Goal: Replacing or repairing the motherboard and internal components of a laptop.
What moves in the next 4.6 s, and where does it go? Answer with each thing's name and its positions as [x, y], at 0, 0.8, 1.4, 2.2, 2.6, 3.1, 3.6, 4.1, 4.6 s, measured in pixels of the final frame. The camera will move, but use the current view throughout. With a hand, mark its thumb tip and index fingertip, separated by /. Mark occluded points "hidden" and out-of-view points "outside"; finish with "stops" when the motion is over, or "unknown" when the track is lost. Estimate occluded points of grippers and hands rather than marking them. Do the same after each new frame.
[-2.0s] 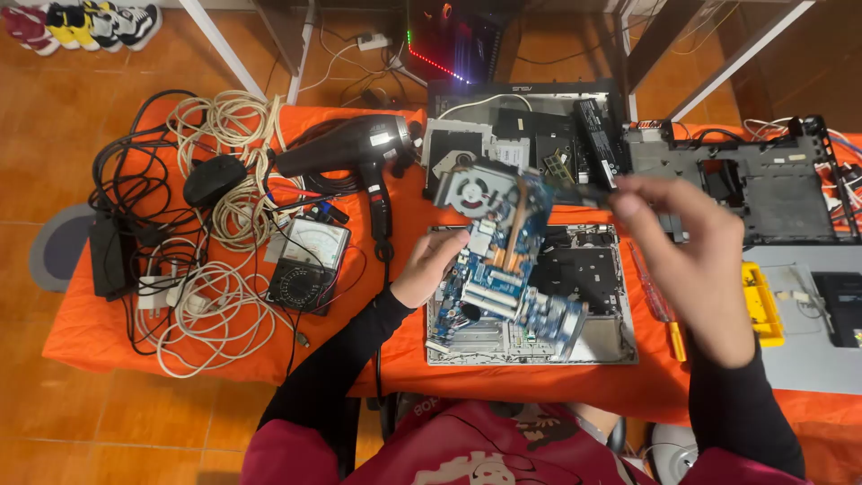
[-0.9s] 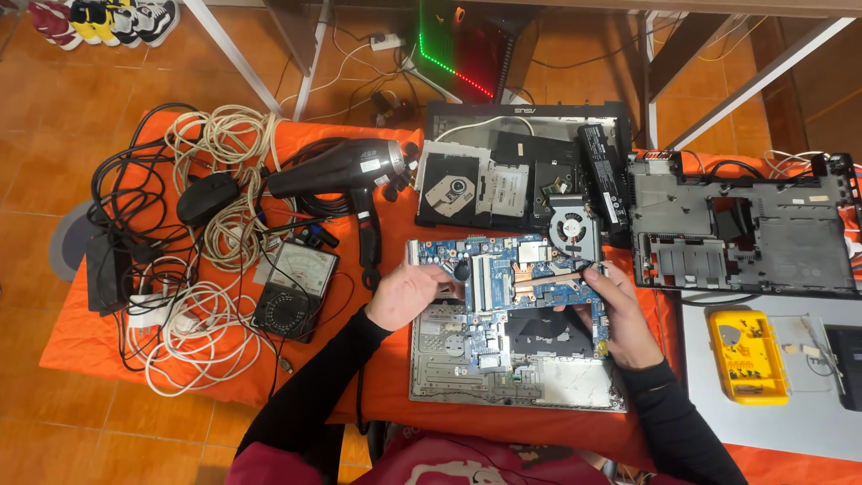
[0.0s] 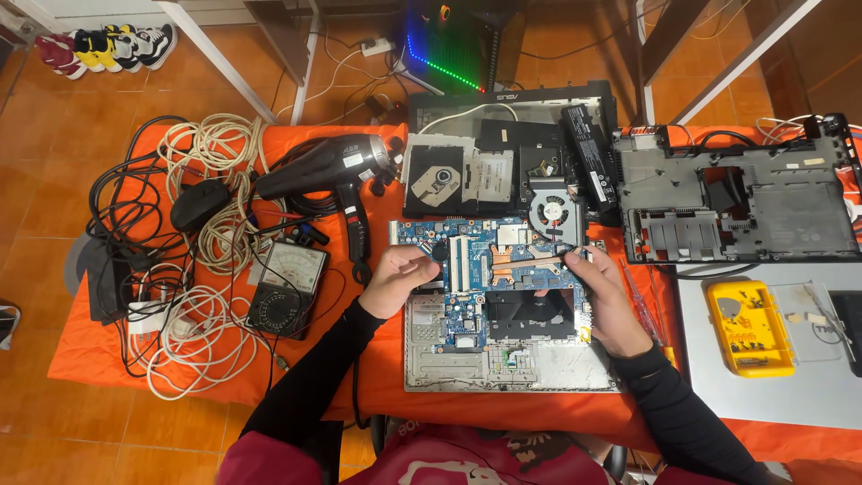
left hand: [437, 268]/[448, 262] [433, 267]/[444, 258] [428, 272]/[440, 265] [425, 267]/[416, 269] [428, 265]/[438, 260] stops

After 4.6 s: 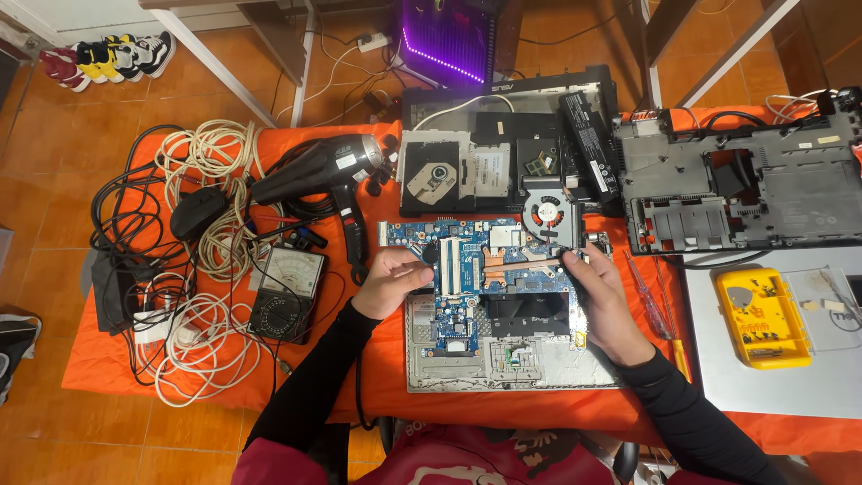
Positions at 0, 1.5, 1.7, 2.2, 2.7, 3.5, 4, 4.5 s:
blue laptop motherboard with cooling fan: [483, 269] [511, 289] [516, 298] [538, 327] [537, 331] [539, 318] stops
left hand: [429, 274]/[441, 261] [453, 360]/[437, 296] [470, 383]/[438, 310] [521, 432]/[461, 349] [527, 433]/[467, 346] [530, 418]/[481, 336] [519, 407]/[484, 343] [522, 408]/[491, 347]
right hand: [569, 257]/[552, 244] [592, 284]/[591, 254] [598, 298]/[599, 265] [624, 333]/[641, 293] [625, 333]/[642, 296] [614, 310]/[617, 281] [617, 312]/[616, 284] [621, 310]/[618, 279]

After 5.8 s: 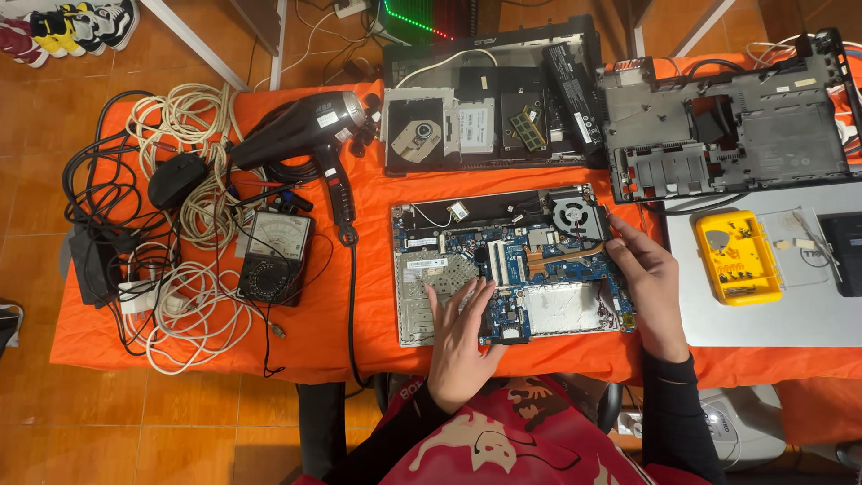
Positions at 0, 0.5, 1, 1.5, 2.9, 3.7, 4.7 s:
left hand: [511, 338]/[488, 284] [504, 325]/[479, 240] [548, 204]/[542, 186] [552, 207]/[548, 201] [545, 219]/[550, 216] [550, 222]/[550, 215] [546, 227]/[547, 224]

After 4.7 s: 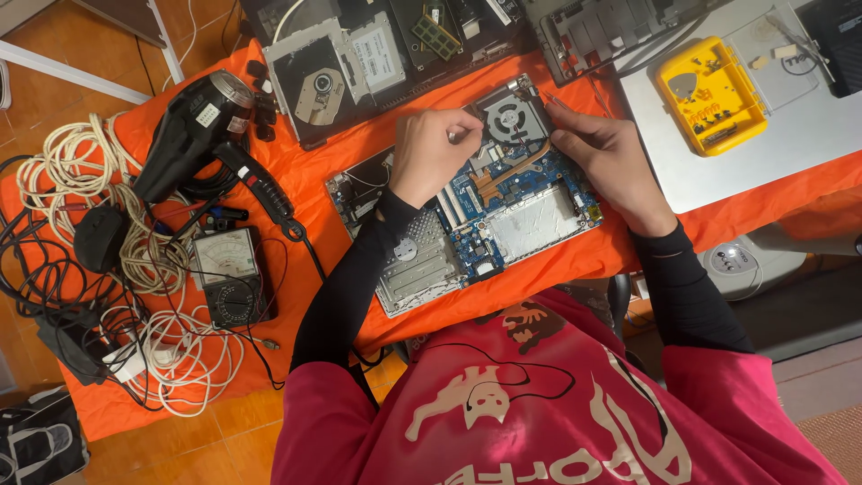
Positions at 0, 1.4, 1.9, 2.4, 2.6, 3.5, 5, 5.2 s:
left hand: [477, 131]/[478, 126] [448, 160]/[436, 110] [385, 214]/[375, 179] [415, 212]/[392, 205] [415, 208]/[395, 208] [409, 204]/[395, 204] [411, 197]/[405, 187] [409, 198]/[405, 188]

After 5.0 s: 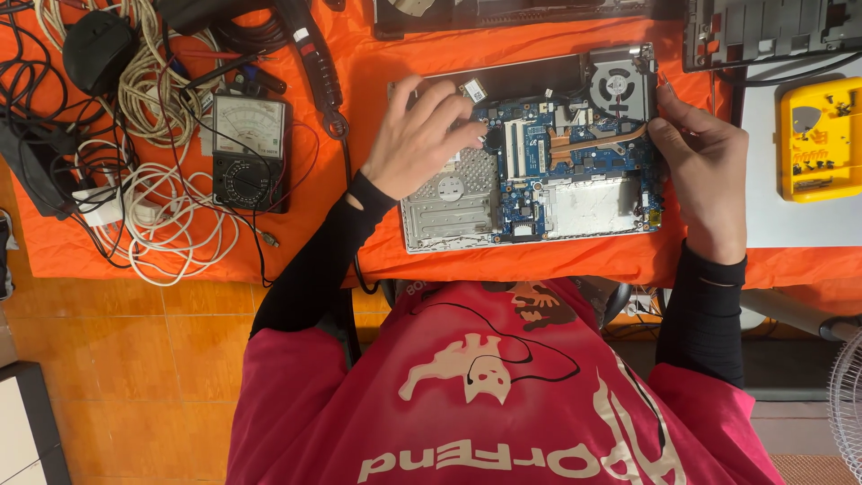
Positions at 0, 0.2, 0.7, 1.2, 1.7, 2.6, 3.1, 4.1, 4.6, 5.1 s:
blue laptop motherboard with cooling fan: [554, 151] [551, 152] [554, 153] [556, 152] [552, 154] [539, 156] [541, 156] [542, 158] [543, 158] [534, 158]
left hand: [479, 143]/[478, 130] [476, 144]/[477, 131] [471, 140]/[476, 138] [473, 151]/[480, 147] [487, 163]/[482, 134] [421, 140]/[418, 129] [422, 145]/[416, 130] [419, 144]/[411, 137] [427, 139]/[418, 128] [391, 154]/[383, 124]
right hand: [655, 123]/[662, 91] [654, 124]/[661, 92] [657, 125]/[663, 91] [656, 128]/[664, 94] [655, 131]/[663, 92] [582, 66]/[574, 51] [579, 87]/[587, 57] [590, 85]/[586, 59] [583, 90]/[586, 60] [568, 94]/[573, 63]

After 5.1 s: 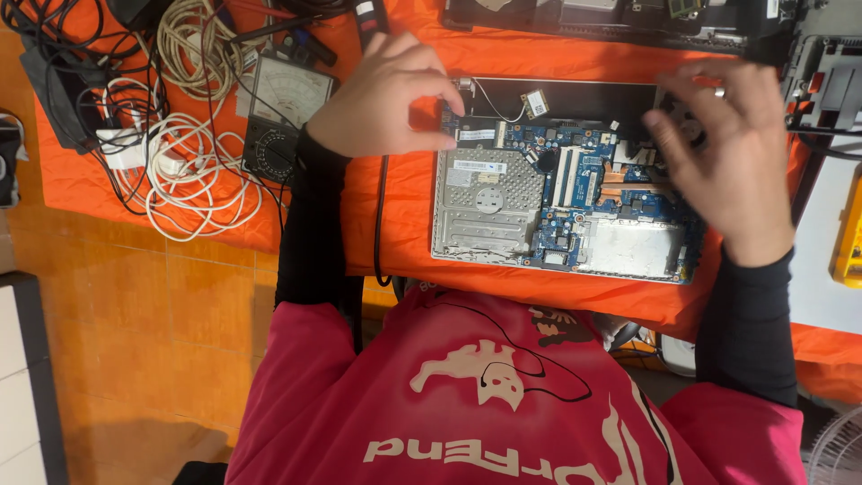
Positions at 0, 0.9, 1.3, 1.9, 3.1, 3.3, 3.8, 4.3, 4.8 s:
blue laptop motherboard with cooling fan: [603, 185] [601, 180] [601, 180] [598, 177] [613, 176] [617, 175] [620, 164] [625, 154] [629, 152]
left hand: [451, 148]/[450, 115] [450, 147]/[435, 120] [457, 130]/[434, 119] [480, 142]/[475, 124] [510, 140]/[524, 101] [514, 137]/[529, 100] [526, 147]/[542, 106] [533, 158]/[539, 104] [534, 160]/[534, 103]
right hand: [655, 124]/[671, 93] [469, 140]/[476, 127] [470, 140]/[477, 125] [584, 158]/[600, 124] [713, 213]/[737, 195] [684, 238]/[737, 209] [701, 242]/[735, 224] [723, 241]/[752, 226] [742, 245]/[778, 237]

